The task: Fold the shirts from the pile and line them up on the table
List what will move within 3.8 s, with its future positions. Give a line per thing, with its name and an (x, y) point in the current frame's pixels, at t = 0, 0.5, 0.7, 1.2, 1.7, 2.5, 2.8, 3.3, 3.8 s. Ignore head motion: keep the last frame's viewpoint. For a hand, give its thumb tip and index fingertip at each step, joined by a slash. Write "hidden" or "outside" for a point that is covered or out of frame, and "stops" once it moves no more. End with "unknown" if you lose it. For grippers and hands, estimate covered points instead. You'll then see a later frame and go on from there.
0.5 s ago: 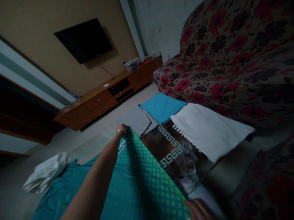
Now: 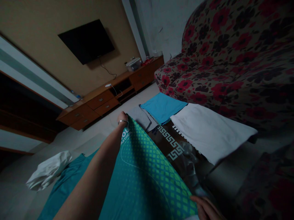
teal Suzhou Marathon T-shirt: (119, 186) (126, 182) (121, 186) (104, 208) outside outside outside outside outside
left hand: (127, 115)/(126, 115) (141, 118)/(138, 114) (141, 120)/(137, 114) outside outside outside unknown

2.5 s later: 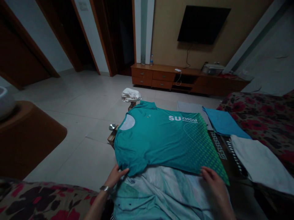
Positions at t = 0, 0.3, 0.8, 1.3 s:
left hand: (128, 167)/(127, 162) (126, 165)/(127, 161) (120, 181)/(120, 176) (125, 190)/(124, 190)

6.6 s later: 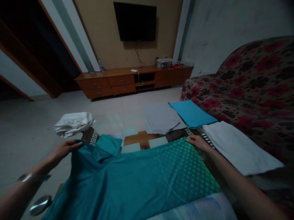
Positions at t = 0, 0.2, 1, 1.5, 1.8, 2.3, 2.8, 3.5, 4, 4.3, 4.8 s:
teal Suzhou Marathon T-shirt: (133, 182) (141, 185) (142, 185) (138, 177) (139, 175) (137, 175) (137, 183) (131, 199) (118, 207) (122, 202) (119, 199)
right hand: (187, 140)/(186, 141) (185, 142)/(185, 142) (186, 143)/(186, 143) (186, 138)/(185, 138) (185, 136)/(184, 137) (188, 139)/(191, 136) (197, 163)/(192, 153) (101, 156)/(99, 154) (100, 144)/(101, 144) (98, 144)/(100, 143) (100, 142)/(100, 142)

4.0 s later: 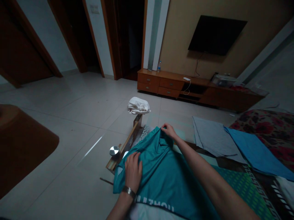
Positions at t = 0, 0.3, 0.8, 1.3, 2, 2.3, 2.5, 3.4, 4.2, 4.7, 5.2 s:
teal Suzhou Marathon T-shirt: (177, 186) (177, 185) (172, 181) (170, 175) (174, 182) (175, 182) (175, 182) (175, 182) (178, 182) (190, 189) (194, 189)
left hand: (140, 162)/(142, 155) (132, 158)/(131, 153) (126, 154)/(126, 157) (149, 151)/(152, 145) (152, 153)/(155, 145) (152, 153)/(154, 145) (152, 153)/(155, 145) (153, 153)/(155, 145) (133, 151)/(133, 144) (125, 165)/(124, 166) (123, 162)/(121, 163)
right hand: (161, 129)/(162, 129) (160, 128)/(160, 128) (158, 127)/(157, 126) (155, 128)/(155, 126) (165, 141)/(161, 136) (177, 137)/(174, 136) (173, 138)/(174, 138) (165, 134)/(163, 131) (157, 138)/(155, 132) (163, 177)/(159, 174) (165, 177)/(160, 175)

